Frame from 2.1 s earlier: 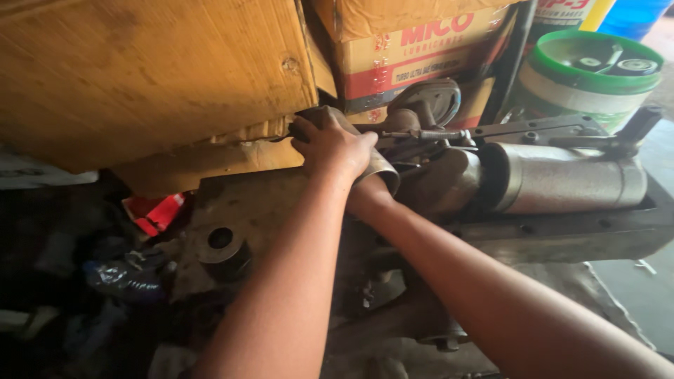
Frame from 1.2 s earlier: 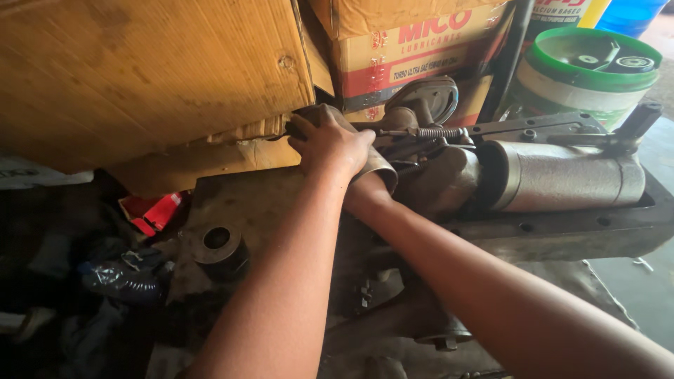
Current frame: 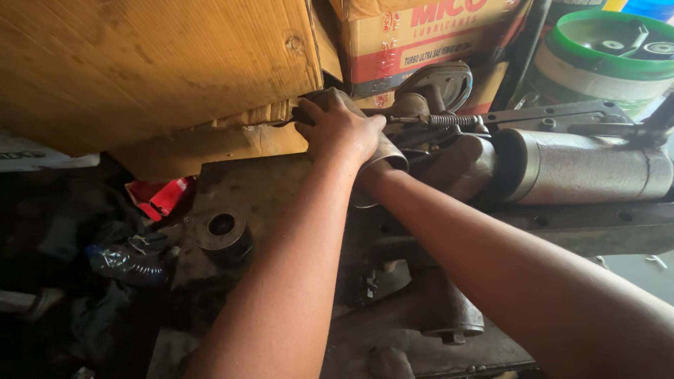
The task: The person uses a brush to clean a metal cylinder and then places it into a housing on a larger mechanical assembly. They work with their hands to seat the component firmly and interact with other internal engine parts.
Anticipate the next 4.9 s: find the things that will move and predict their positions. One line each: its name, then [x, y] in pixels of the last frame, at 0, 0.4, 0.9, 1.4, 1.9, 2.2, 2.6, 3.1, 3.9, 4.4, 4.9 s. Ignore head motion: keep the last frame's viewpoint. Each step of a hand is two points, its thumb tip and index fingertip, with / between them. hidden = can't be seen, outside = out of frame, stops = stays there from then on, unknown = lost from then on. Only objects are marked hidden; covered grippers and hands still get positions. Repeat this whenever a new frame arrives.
right hand: [332, 164]/[325, 146] [335, 166]/[329, 152] [335, 163]/[331, 145] [342, 168]/[340, 156] [336, 167]/[334, 150] [337, 160]/[334, 143] [330, 165]/[321, 153] [341, 165]/[340, 148] [355, 128]/[334, 129] [360, 143]/[348, 127] [340, 120]/[319, 111]

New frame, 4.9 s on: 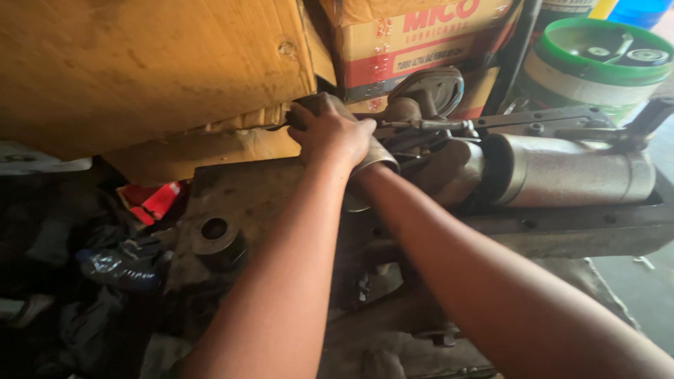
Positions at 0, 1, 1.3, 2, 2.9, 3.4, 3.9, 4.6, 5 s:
right hand: [334, 125]/[313, 116] [327, 178]/[317, 158] [348, 192]/[336, 164] [319, 141]/[313, 126] [319, 159]/[316, 149] [329, 174]/[327, 165] [345, 141]/[331, 132] [373, 159]/[351, 147] [358, 170]/[344, 165]

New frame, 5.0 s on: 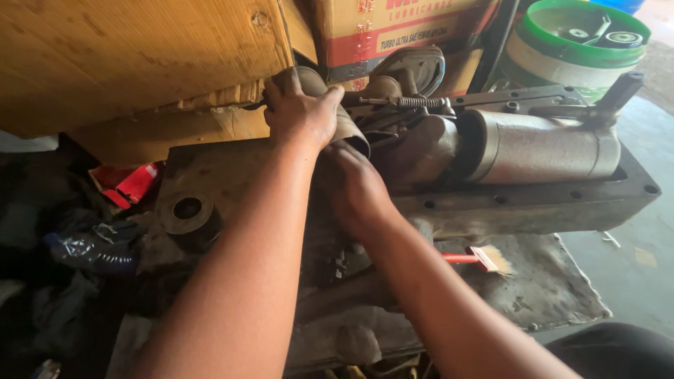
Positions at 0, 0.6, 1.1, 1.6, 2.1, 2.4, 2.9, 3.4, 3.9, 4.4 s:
left hand: [340, 89]/[285, 66] [343, 96]/[285, 66] [339, 99]/[288, 68] [342, 98]/[287, 63] stops
right hand: [333, 146]/[319, 141] [297, 216]/[299, 158] [294, 222]/[313, 166] [297, 239]/[319, 165] [304, 225]/[327, 188] [301, 208]/[319, 192] [297, 207]/[316, 182] [301, 229]/[332, 199] [304, 239]/[319, 163] [321, 191]/[319, 162]

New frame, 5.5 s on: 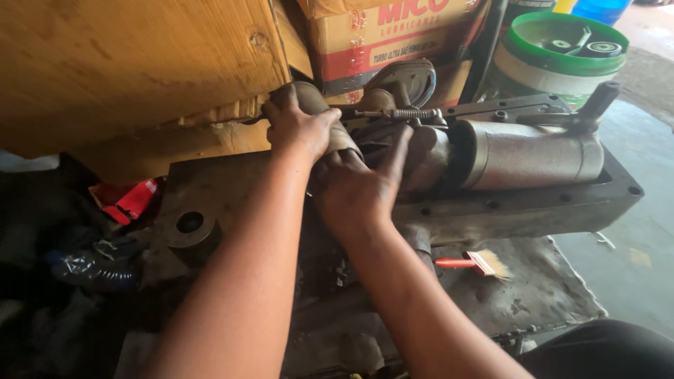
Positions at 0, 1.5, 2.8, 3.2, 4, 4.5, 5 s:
hollow metal cylinder sleeve: [329, 134] [331, 139] [342, 142] [330, 139] [345, 139] [344, 137] [337, 137]
left hand: [338, 114]/[284, 84] [341, 118]/[289, 83] [359, 119]/[345, 95] [347, 118]/[319, 89] [362, 120]/[347, 90] [358, 120]/[343, 92] [357, 116]/[337, 84]
right hand: [409, 128]/[319, 119] [311, 201]/[304, 185] [297, 214]/[323, 170] [293, 221]/[317, 180] [317, 236]/[337, 185] [305, 240]/[323, 176] [301, 233]/[330, 191]

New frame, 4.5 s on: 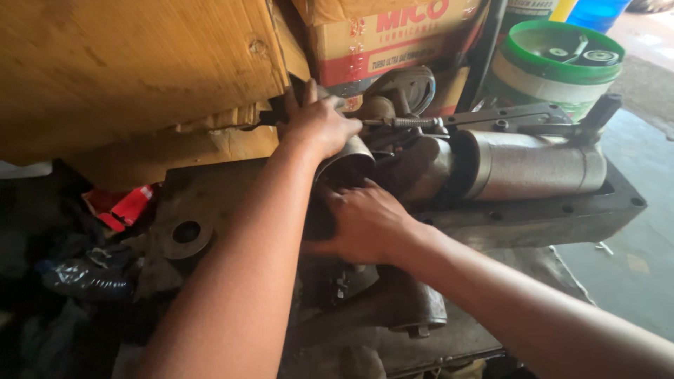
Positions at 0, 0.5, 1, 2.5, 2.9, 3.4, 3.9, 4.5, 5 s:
left hand: [355, 129]/[340, 100] [354, 124]/[333, 92] [355, 123]/[335, 99] [359, 129]/[340, 98] [357, 126]/[339, 97] [387, 114]/[360, 86] [363, 131]/[333, 92] [369, 127]/[336, 87] [363, 130]/[333, 87]
right hand: [302, 252]/[320, 185] [298, 245]/[327, 201] [307, 227]/[334, 203] [303, 204]/[328, 190] [310, 238]/[323, 191] [302, 184]/[313, 185] [306, 242]/[312, 184] [310, 246]/[331, 207] [309, 220]/[323, 204]

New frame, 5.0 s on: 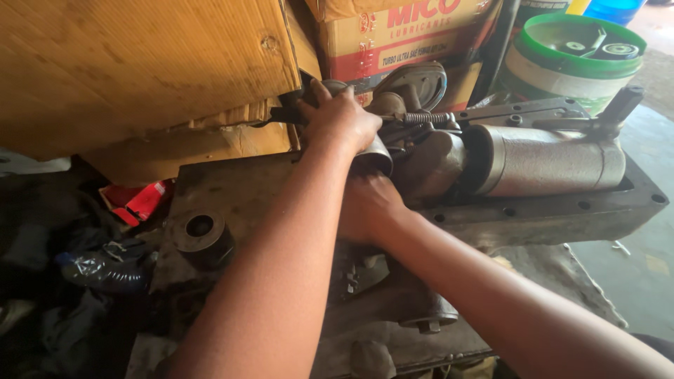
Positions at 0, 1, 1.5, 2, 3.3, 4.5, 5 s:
left hand: [375, 123]/[346, 81] [369, 122]/[341, 82] [368, 118]/[340, 81] [367, 117]/[344, 81] [364, 119]/[342, 83] [361, 116]/[344, 84] [383, 131]/[364, 93]
right hand: [321, 213]/[335, 198] [319, 200]/[328, 185] [322, 212]/[334, 197] [320, 251]/[338, 187] [321, 228]/[332, 182] [331, 226]/[356, 198] [339, 153]/[328, 156]

